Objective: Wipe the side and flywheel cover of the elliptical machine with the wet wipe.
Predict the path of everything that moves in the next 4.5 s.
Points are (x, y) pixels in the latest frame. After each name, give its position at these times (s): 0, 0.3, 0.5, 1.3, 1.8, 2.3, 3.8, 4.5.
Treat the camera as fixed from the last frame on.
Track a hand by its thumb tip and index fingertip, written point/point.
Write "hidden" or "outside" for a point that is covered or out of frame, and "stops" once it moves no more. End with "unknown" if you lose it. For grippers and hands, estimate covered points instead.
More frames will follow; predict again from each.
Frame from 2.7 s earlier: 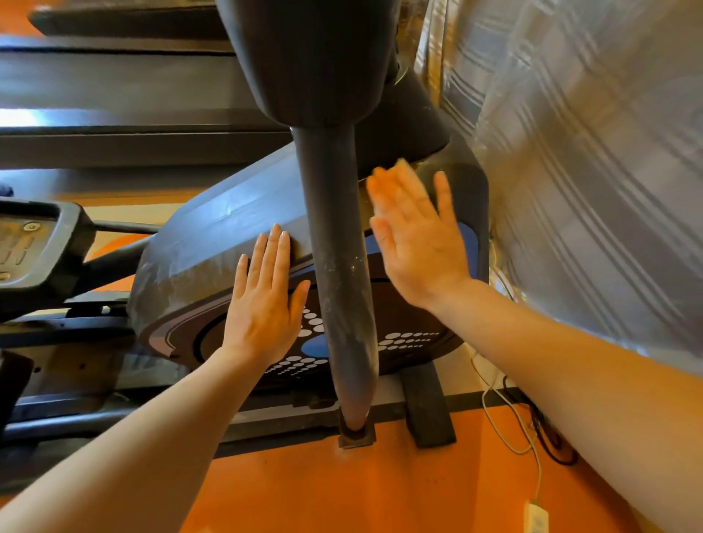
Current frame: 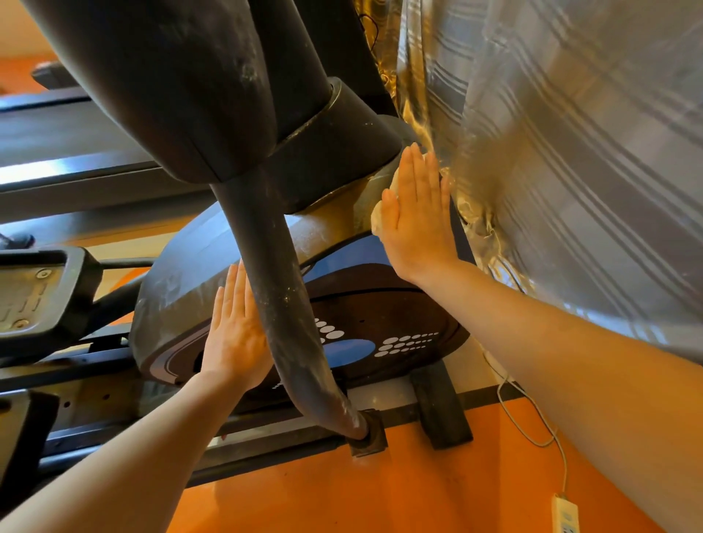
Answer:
white wet wipe: hidden (394, 208) (386, 231) (327, 254) (246, 223) (261, 224) (276, 302) (281, 366)

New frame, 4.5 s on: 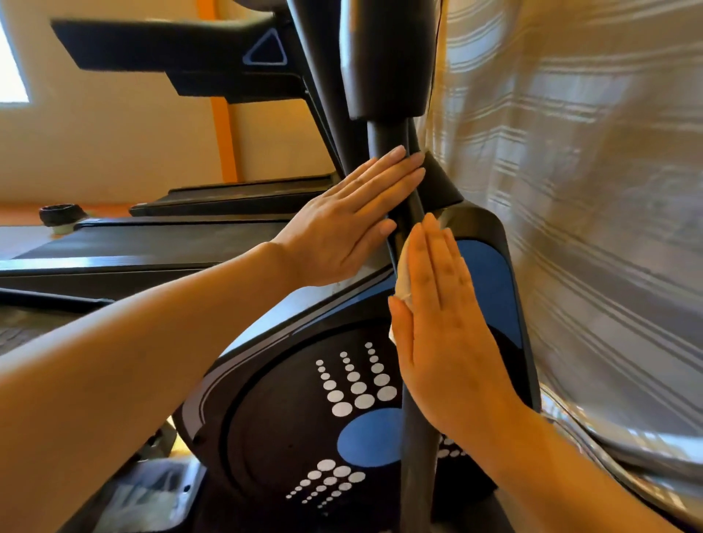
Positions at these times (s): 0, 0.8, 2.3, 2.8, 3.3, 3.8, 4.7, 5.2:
white wet wipe: (404, 281) (413, 297) (422, 373) (418, 356) (404, 413) (418, 445) (417, 427) (396, 406)
left hand: (394, 212)/(410, 166) (406, 235)/(410, 168) (405, 258)/(407, 183) (411, 268)/(408, 183) (414, 282)/(408, 185) (422, 291)/(407, 186) (425, 303)/(408, 189) (427, 300)/(406, 192)
right hand: (394, 292)/(421, 228) (395, 307)/(436, 245) (398, 396)/(412, 355) (394, 389)/(404, 339) (405, 425)/(383, 385) (399, 477)/(392, 436) (401, 448)/(402, 408) (411, 453)/(397, 408)

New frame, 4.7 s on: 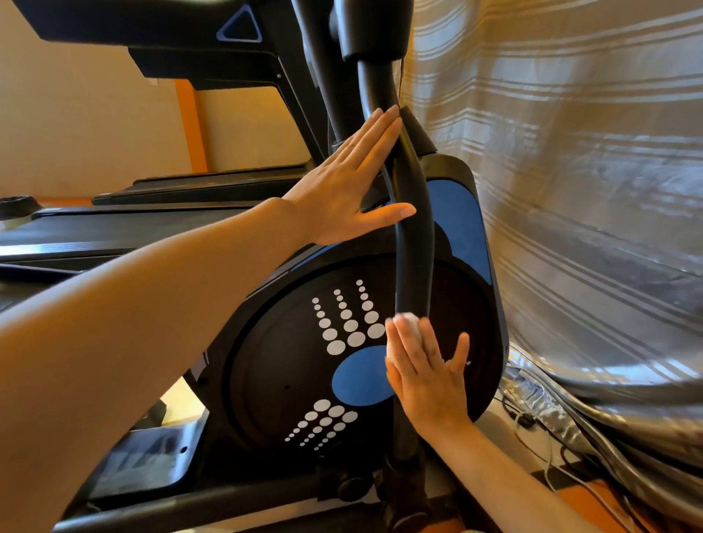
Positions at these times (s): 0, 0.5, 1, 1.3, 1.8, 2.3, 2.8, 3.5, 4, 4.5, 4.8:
white wet wipe: (406, 332) (386, 325) (411, 352) (415, 308) (412, 316) (409, 376) (412, 370) (408, 408) (408, 411) (401, 443) (423, 439)
left hand: (413, 204)/(394, 117) (414, 203)/(392, 120) (414, 203)/(392, 121) (415, 202)/(392, 122) (418, 203)/(393, 122) (417, 203)/(390, 125) (420, 237)/(414, 156) (416, 343)/(449, 310) stops
right hand: (393, 355)/(394, 313) (401, 365)/(388, 324) (391, 368)/(415, 325) (395, 306)/(443, 265) (391, 329)/(425, 288) (394, 401)/(384, 367) (403, 398)/(384, 365) (413, 422)/(382, 403) (426, 421)/(390, 414) (431, 444)/(389, 459) (449, 450)/(407, 462)

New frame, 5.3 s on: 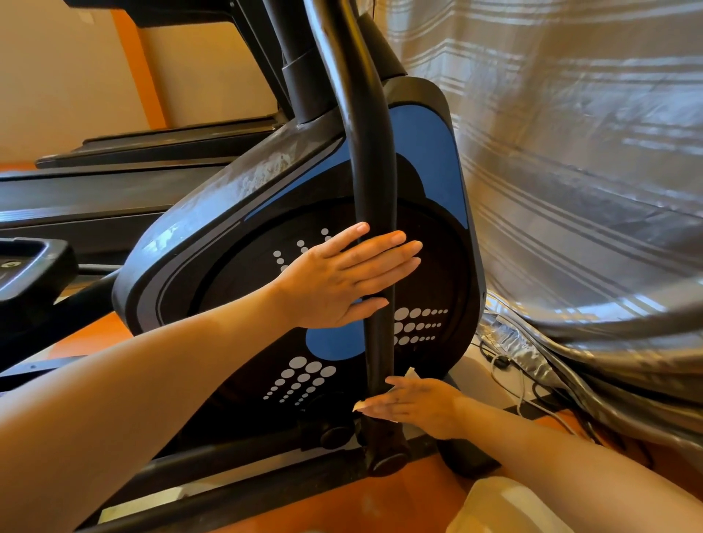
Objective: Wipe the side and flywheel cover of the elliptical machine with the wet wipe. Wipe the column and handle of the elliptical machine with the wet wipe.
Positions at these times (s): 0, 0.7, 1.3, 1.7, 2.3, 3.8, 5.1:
white wet wipe: (393, 388) (415, 387) (489, 383) (534, 373) (573, 367) (577, 278) (497, 186)
left hand: (386, 290)/(415, 248) (383, 347)/(406, 314) (448, 390)/(458, 368) (477, 363)/(477, 350) (524, 339)/(519, 330) (523, 286)/(514, 267) (494, 214)/(476, 202)
right hand: (411, 409)/(370, 407) (455, 400)/(416, 380) (502, 393)/(489, 387) (533, 373)/(518, 364) (582, 360)/(562, 354) (577, 269)/(562, 269) (509, 183)/(493, 188)

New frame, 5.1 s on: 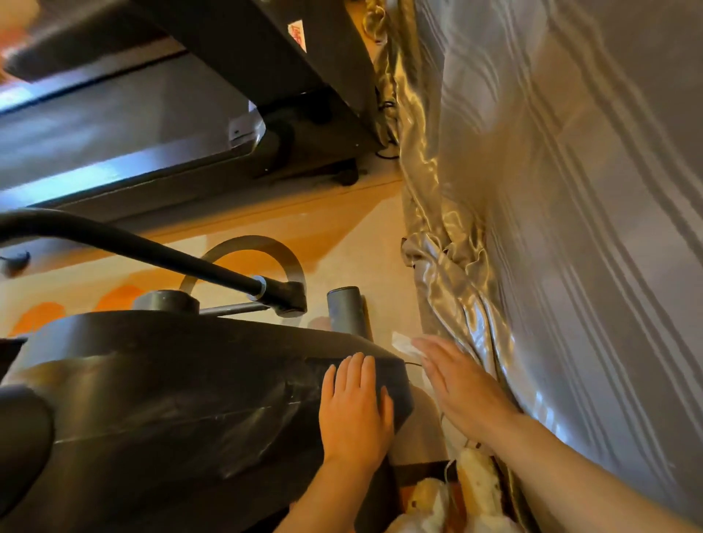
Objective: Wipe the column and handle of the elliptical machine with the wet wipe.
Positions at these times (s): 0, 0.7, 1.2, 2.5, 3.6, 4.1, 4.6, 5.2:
white wet wipe: (409, 346) (305, 331) (172, 371) outside (26, 483) outside outside outside
left hand: (385, 400)/(369, 367) (305, 408)/(275, 381) (198, 468)/(145, 445) outside outside (108, 517)/outside (109, 518)/outside (108, 520)/outside
right hand: (424, 357)/(410, 335) (324, 333)/(302, 321) (184, 368)/(166, 351) outside outside/(1, 508) outside outside outside

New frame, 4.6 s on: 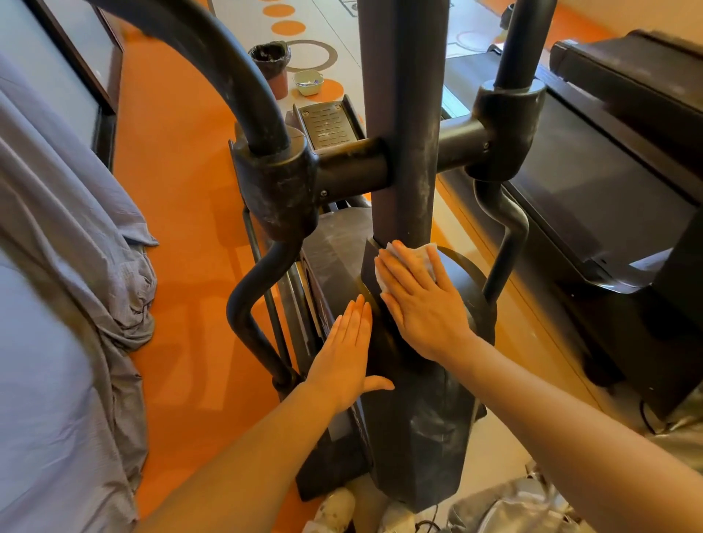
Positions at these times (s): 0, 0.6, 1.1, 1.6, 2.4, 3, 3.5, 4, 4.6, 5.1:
white wet wipe: (406, 264) (401, 254) (418, 288) (416, 269) (431, 313) (436, 281) (460, 294) (443, 292) (436, 288) (419, 263)
left hand: (396, 378)/(367, 300) (395, 378)/(368, 299) (396, 379)/(365, 301) (395, 379)/(366, 301) (396, 380)/(364, 301) (395, 378)/(368, 297) (409, 369)/(366, 291) (410, 371)/(368, 284) stops
right hand: (383, 291)/(382, 257) (380, 284)/(382, 250) (404, 323)/(397, 283) (401, 279)/(433, 243) (415, 338)/(443, 295) (427, 292)/(442, 258) (427, 270)/(433, 246) (431, 294)/(445, 262) (423, 315)/(438, 274) (415, 297)/(404, 257)

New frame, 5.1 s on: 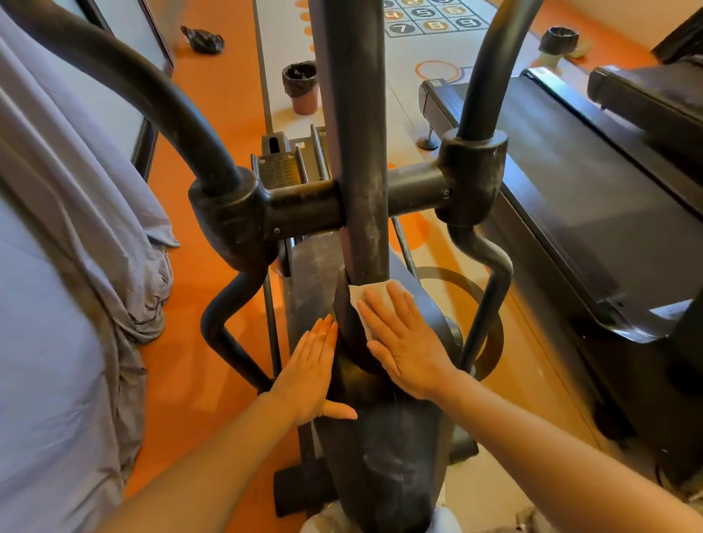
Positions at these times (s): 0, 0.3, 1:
white wet wipe: (376, 301) (364, 264) (361, 227)
right hand: (368, 335)/(362, 293) (353, 298)/(348, 260) (353, 264)/(335, 230)

